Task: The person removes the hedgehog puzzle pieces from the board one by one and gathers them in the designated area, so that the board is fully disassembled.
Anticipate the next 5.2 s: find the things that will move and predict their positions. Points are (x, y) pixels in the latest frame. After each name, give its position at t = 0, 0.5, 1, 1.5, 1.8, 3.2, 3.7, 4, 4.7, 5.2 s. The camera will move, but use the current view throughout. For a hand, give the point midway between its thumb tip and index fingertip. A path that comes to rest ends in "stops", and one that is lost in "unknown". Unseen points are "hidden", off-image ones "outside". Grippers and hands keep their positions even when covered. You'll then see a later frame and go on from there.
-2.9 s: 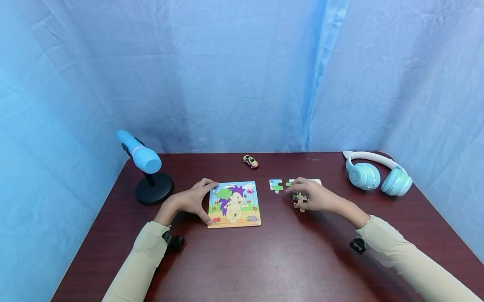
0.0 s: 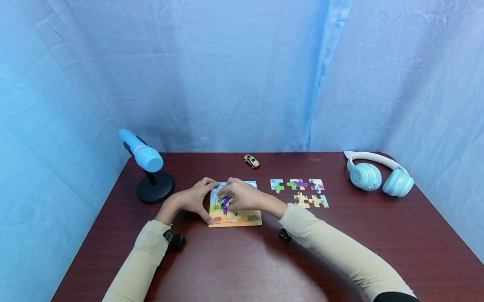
puzzle piece with purple spikes and flower: (223, 201) (243, 202) (265, 202) (278, 202) stops
right hand: (228, 202) (245, 204) (268, 201) (281, 201) (283, 201) (284, 196) (270, 201) (255, 209) (247, 216) (248, 215)

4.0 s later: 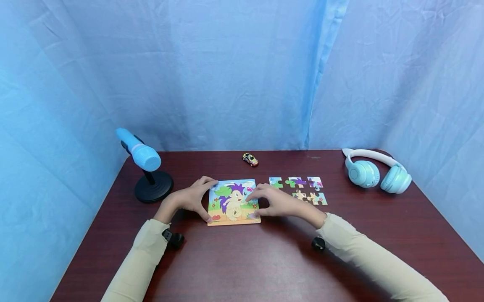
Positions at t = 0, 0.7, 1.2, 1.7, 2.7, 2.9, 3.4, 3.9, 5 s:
corner puzzle piece with lavender rock: (251, 215) (250, 213) (250, 214) (254, 211) (307, 214) (314, 217) (321, 217) (324, 217) (327, 215)
right hand: (254, 207) (246, 214) (247, 214) (255, 214) (305, 214) (311, 215) (318, 216) (322, 216) (279, 211)

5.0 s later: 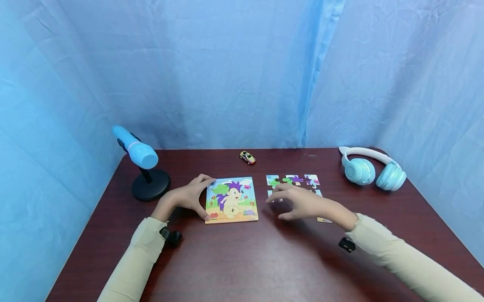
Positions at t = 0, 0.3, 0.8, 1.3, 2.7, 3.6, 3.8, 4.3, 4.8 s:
yellow puzzle piece with hedgehog feet: (231, 213) (231, 213) (231, 213) (233, 212) (251, 210) (295, 214) (298, 215) stops
right hand: (276, 209) (247, 209) (235, 213) (233, 214) (254, 211) (298, 214) (301, 216) (304, 217) (305, 217)

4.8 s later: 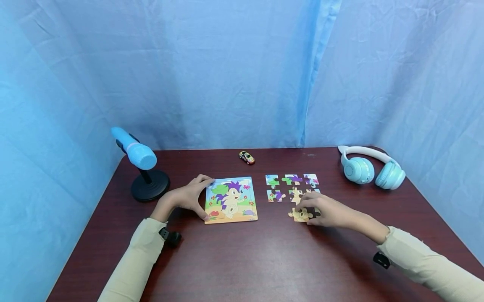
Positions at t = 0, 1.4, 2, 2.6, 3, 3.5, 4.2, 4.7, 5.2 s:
corner puzzle piece with red rock: (215, 212) (215, 212) (215, 212) (215, 212) (215, 213) (217, 213) (236, 211) (261, 210) (276, 213)
right hand: (304, 216) (231, 211) (221, 210) (221, 210) (222, 211) (223, 212) (240, 208) (265, 209) (278, 212)

